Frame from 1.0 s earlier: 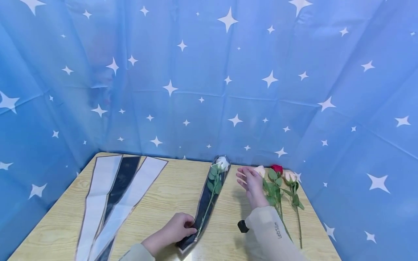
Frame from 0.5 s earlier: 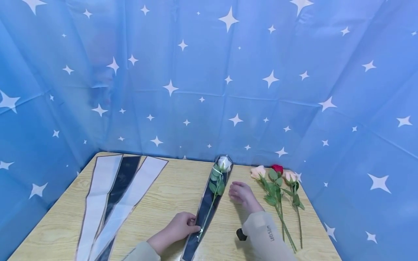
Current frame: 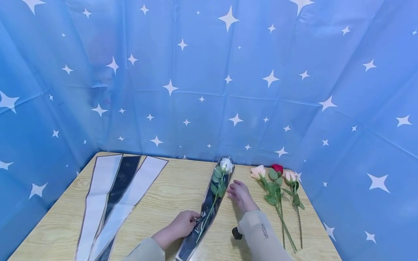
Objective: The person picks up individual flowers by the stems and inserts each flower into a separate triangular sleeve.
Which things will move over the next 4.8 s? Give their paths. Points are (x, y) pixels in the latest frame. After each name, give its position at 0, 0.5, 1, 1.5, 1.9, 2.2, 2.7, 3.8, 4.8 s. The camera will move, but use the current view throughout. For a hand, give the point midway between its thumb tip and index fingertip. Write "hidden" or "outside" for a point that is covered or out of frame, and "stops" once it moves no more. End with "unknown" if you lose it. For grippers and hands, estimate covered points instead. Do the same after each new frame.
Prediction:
peach rose: (273, 199) (273, 199) (273, 199) (273, 199) (273, 199) (273, 199) (274, 200) (275, 194) (266, 187)
white triangular sleeve: (129, 200) (129, 200) (129, 200) (129, 200) (129, 200) (132, 195) (131, 197) (130, 196) (139, 189)
left hand: (203, 220) (203, 213) (203, 212) (179, 198) (136, 191) (131, 197) (128, 200) (128, 184) (133, 172)
right hand: (238, 184) (235, 184) (237, 185) (249, 186) (272, 196) (279, 206) (285, 211) (281, 198) (273, 190)

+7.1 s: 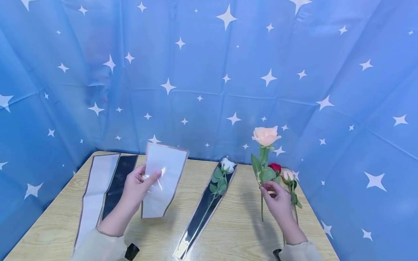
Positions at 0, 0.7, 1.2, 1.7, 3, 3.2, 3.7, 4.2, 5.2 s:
peach rose: (262, 181) (248, 166) (239, 157) (254, 152) (236, 146) (234, 147) (226, 149) (219, 150) (217, 150)
white triangular sleeve: (160, 188) (176, 201) (181, 200) (181, 201) (184, 201) (184, 201) (189, 202) stops
left hand: (164, 169) (182, 183) (186, 186) (185, 187) (193, 185) (193, 184) (196, 184) (201, 186) (200, 187)
right hand: (267, 186) (251, 174) (241, 163) (252, 159) (237, 151) (234, 151) (227, 154) (221, 156) (217, 156)

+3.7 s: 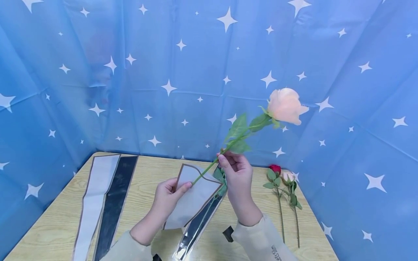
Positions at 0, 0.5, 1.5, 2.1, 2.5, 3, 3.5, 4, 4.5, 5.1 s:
peach rose: (226, 150) (220, 151) (217, 151) (212, 153) (212, 155) (209, 156) (204, 156) (206, 160) (208, 163) (203, 166)
white triangular sleeve: (189, 202) (191, 203) (191, 203) (189, 203) (189, 202) (188, 200) (188, 197) stops
right hand: (227, 155) (221, 157) (218, 156) (211, 159) (212, 160) (210, 164) (224, 160) (230, 147) (230, 149) (223, 154)

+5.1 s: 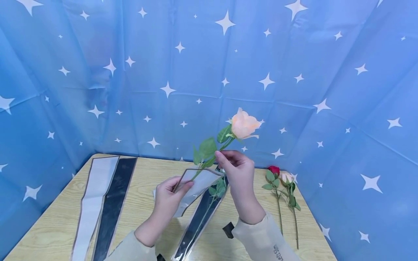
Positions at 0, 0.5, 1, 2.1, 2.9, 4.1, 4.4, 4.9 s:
peach rose: (202, 167) (199, 167) (203, 168) (198, 170) (197, 171) (198, 173) (199, 177) (197, 179)
right hand: (222, 154) (226, 154) (234, 147) (232, 145) (232, 147) (231, 147) (226, 148) (220, 149)

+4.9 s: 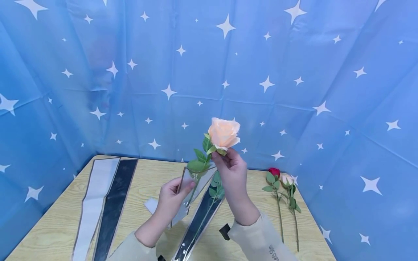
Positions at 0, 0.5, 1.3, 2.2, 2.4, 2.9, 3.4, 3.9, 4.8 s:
peach rose: (197, 180) (194, 182) (194, 184) (192, 187) (192, 188) (192, 188) (191, 190) (190, 195) (187, 198)
right hand: (220, 150) (217, 154) (211, 158) (209, 162) (209, 163) (232, 150) (221, 152) (214, 153) (211, 157)

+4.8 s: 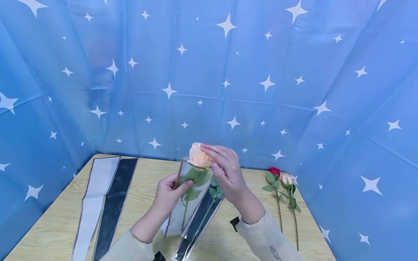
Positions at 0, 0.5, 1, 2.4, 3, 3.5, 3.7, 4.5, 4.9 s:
peach rose: (187, 197) (186, 199) (183, 201) (182, 202) (183, 203) (182, 198) (182, 194) (203, 176) (212, 174)
white triangular sleeve: (183, 207) (183, 207) (182, 207) (182, 207) (182, 207) (185, 198) (185, 196) (205, 181) (212, 181)
left hand: (197, 180) (196, 180) (195, 178) (195, 176) (196, 176) (189, 165) (188, 160) (196, 210) (192, 229)
right hand: (211, 157) (210, 159) (208, 163) (207, 162) (205, 164) (213, 161) (212, 166) (237, 150) (248, 147)

